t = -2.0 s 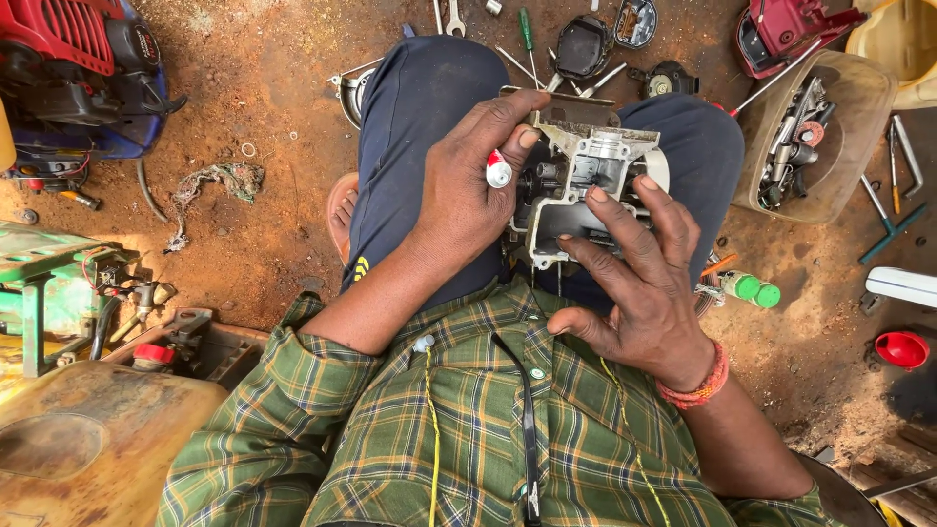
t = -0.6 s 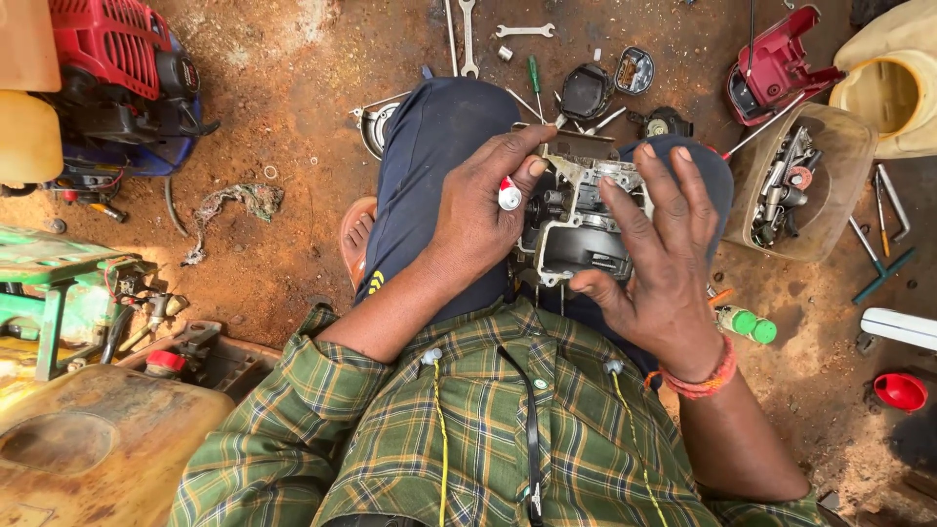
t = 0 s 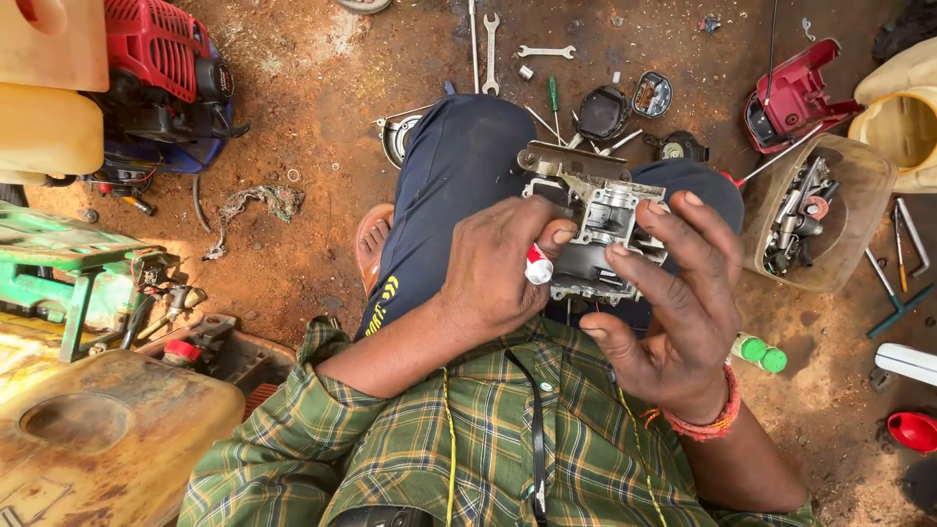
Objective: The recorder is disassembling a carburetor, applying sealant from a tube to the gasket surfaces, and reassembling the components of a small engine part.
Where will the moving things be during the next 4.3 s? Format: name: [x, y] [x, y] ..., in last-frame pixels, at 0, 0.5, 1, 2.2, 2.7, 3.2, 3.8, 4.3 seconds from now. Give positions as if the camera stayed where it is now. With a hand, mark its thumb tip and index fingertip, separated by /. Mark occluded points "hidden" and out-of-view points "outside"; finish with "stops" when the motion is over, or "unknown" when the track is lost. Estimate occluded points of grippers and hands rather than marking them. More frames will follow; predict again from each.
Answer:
red and white sealant tube: [537, 265] [553, 249] [523, 206] [527, 212] stops
engine block with finned flywheel: [563, 218] [559, 220] [556, 222] [637, 225] [560, 219] [633, 226] [646, 222] [649, 221]
left hand: [572, 230]/[557, 228] [567, 240]/[547, 224] [540, 173]/[529, 154] [549, 182]/[545, 144] [548, 181]/[542, 143] [549, 181]/[544, 143] [553, 180]/[546, 139] [556, 182]/[551, 141]
right hand: [579, 325]/[610, 252] [542, 331]/[571, 235] [636, 231]/[631, 185] [564, 327]/[580, 242] [530, 340]/[547, 246] [546, 351]/[566, 289] [568, 353]/[582, 303] [567, 348]/[592, 289]

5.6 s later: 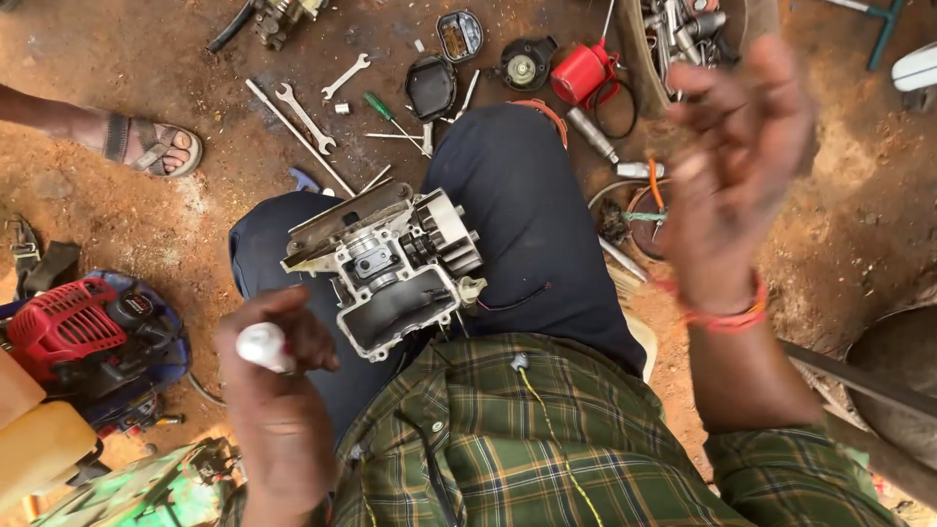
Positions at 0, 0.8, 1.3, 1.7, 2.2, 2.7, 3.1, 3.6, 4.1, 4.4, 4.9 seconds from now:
red and white sealant tube: [263, 347] [249, 288] [399, 312] [456, 297] [477, 332] [470, 336] [478, 339] [477, 333] [470, 325] [475, 322] [596, 148]
small white tube cap: hidden hidden hidden [590, 183] [515, 308] [512, 308] [519, 311] [506, 311] [505, 299] [504, 302] [649, 152]
left hand: [297, 355]/[290, 302] [258, 315]/[263, 297] [400, 327]/[411, 305] [463, 307]/[473, 282] [487, 349]/[493, 321] [501, 359]/[482, 315] [503, 359]/[490, 321] [506, 350]/[495, 320] [499, 342]/[487, 311] [500, 340]/[489, 310] [494, 341]/[409, 241]
right hand: [680, 156]/[760, 71] [593, 170]/[602, 143] [575, 161]/[578, 151] [603, 193]/[595, 165] [533, 310]/[524, 298] [509, 323]/[515, 294] [514, 323]/[521, 299] [497, 315]/[510, 284] [500, 317]/[517, 294] [499, 312]/[515, 302] [652, 147]/[631, 173]

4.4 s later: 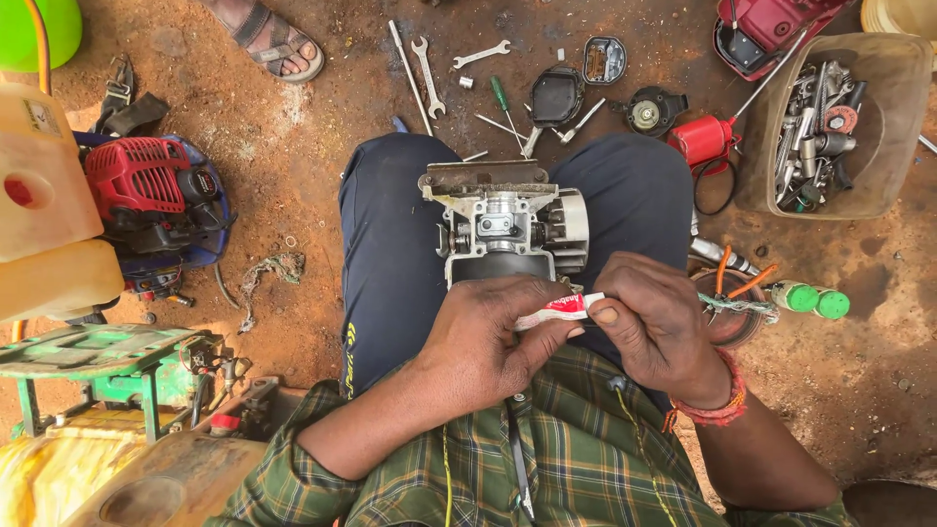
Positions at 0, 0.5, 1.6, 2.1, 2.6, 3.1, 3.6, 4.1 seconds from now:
red and white sealant tube: [558, 310] [724, 189] hidden hidden hidden hidden hidden hidden
small white tube cap: [594, 302] [779, 211] hidden hidden hidden hidden hidden hidden
small green rag: [736, 306] [736, 306] [736, 306] [694, 285] [673, 278] [719, 283] [673, 413] [802, 273]
left hand: [579, 335]/[575, 304] [579, 334]/[545, 208] unknown
right hand: [590, 309]/[602, 305] [788, 206]/[748, 226] [709, 327]/[724, 304] [712, 301]/[723, 289] [665, 296]/[664, 289] [737, 310]/[734, 298] [630, 393]/[656, 364] [815, 262]/[797, 281]

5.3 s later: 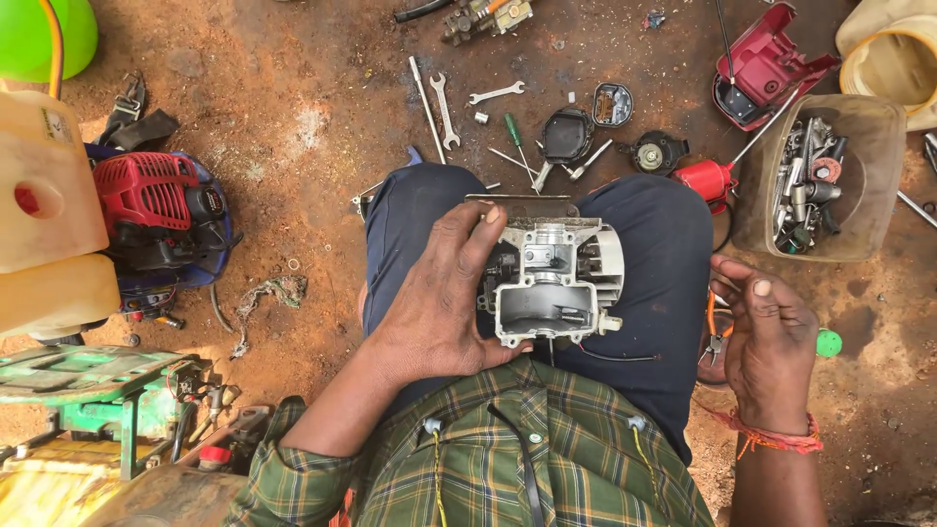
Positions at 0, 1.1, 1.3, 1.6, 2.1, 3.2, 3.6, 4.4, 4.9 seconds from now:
crankcase half with mounting bracket: [543, 271] [586, 149] [618, 159] [629, 174] [678, 172] [549, 225] [547, 209] [555, 212] [553, 257]
engine block with finned flywheel: [594, 266] [594, 266] [594, 266] [594, 266] [565, 276] [529, 283] [534, 271] [529, 276] [533, 307]
left hand: [527, 348]/[496, 208] [515, 206]/[408, 60] [466, 190]/[521, 113] [482, 206]/[560, 160] [519, 251]/[525, 221] [547, 351]/[529, 301] [540, 323]/[538, 277] [556, 329]/[540, 317] [578, 368]/[571, 344]
right hand: [761, 280]/[734, 267] [697, 280]/[760, 208] [651, 308]/[777, 204] [680, 266]/[799, 182] [761, 187]/[867, 137] [594, 190]/[587, 171] [594, 164]/[586, 142] [603, 174]/[596, 157] [598, 222]/[594, 207]

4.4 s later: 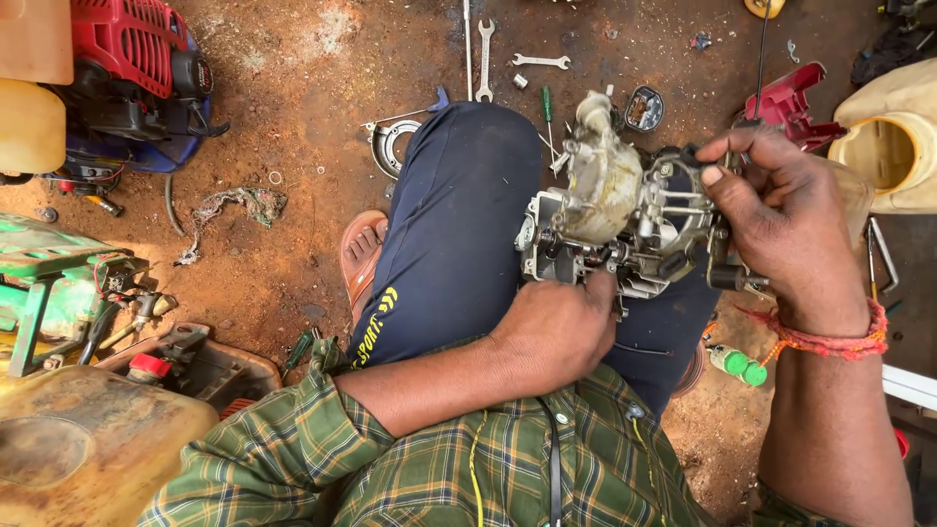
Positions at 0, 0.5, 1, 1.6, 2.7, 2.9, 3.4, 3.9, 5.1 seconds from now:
crankcase half with mounting bracket: [637, 202] [616, 246] [608, 258] [597, 250] [611, 252] [609, 254] [624, 263] [632, 284] [611, 248]
engine block with finned flywheel: [578, 259] [562, 290] [563, 302] [554, 290] [599, 304] [597, 305] [599, 313] [630, 335] [583, 200]
left hand: [605, 318]/[590, 302] [611, 360]/[609, 336] [614, 370]/[612, 351] [606, 347]/[605, 329] [512, 243]/[533, 243] [513, 240]/[537, 246] [543, 226]/[561, 238] [604, 326]/[586, 221] [623, 321]/[593, 210]
right hand: [708, 178]/[704, 159] [681, 224]/[677, 209] [674, 234]/[666, 220] [647, 223]/[645, 194] [656, 217]/[647, 215] [655, 215]/[650, 212] [691, 255]/[678, 251] [703, 291]/[694, 285] [607, 321]/[652, 227]

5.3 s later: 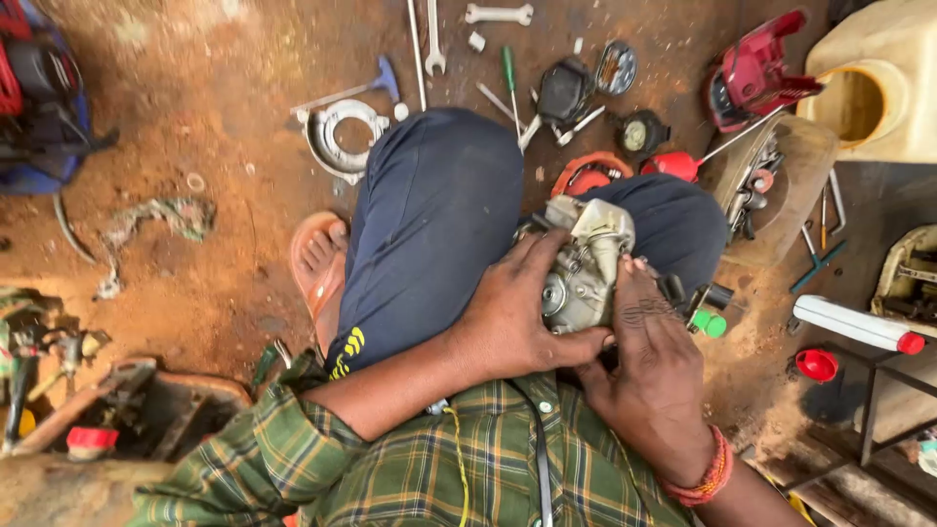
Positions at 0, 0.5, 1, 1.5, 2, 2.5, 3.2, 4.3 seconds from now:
crankcase half with mounting bracket: [591, 274] [622, 304] [636, 319] [578, 293] [570, 271] [614, 280] [605, 302] [603, 301]
engine block with finned flywheel: [556, 220] [629, 247] [639, 258] [598, 237] [585, 217] [614, 229] [606, 252] [605, 253]
steel hammer: hidden hidden hidden [618, 315] [612, 272] [822, 353] [715, 359] [725, 361]
left hand: [607, 346]/[568, 228] [613, 326]/[569, 230] [619, 354]/[588, 246] [575, 322]/[540, 241] [578, 302]/[527, 213] [605, 292]/[562, 220] [607, 320]/[562, 243] [606, 316]/[554, 230]
right hand: [587, 346]/[633, 257] [845, 422]/[775, 419] [890, 375]/[811, 377] [666, 290]/[667, 286] [590, 290]/[598, 293] [772, 361]/[749, 360] [663, 396]/[695, 340] [661, 391]/[694, 337]

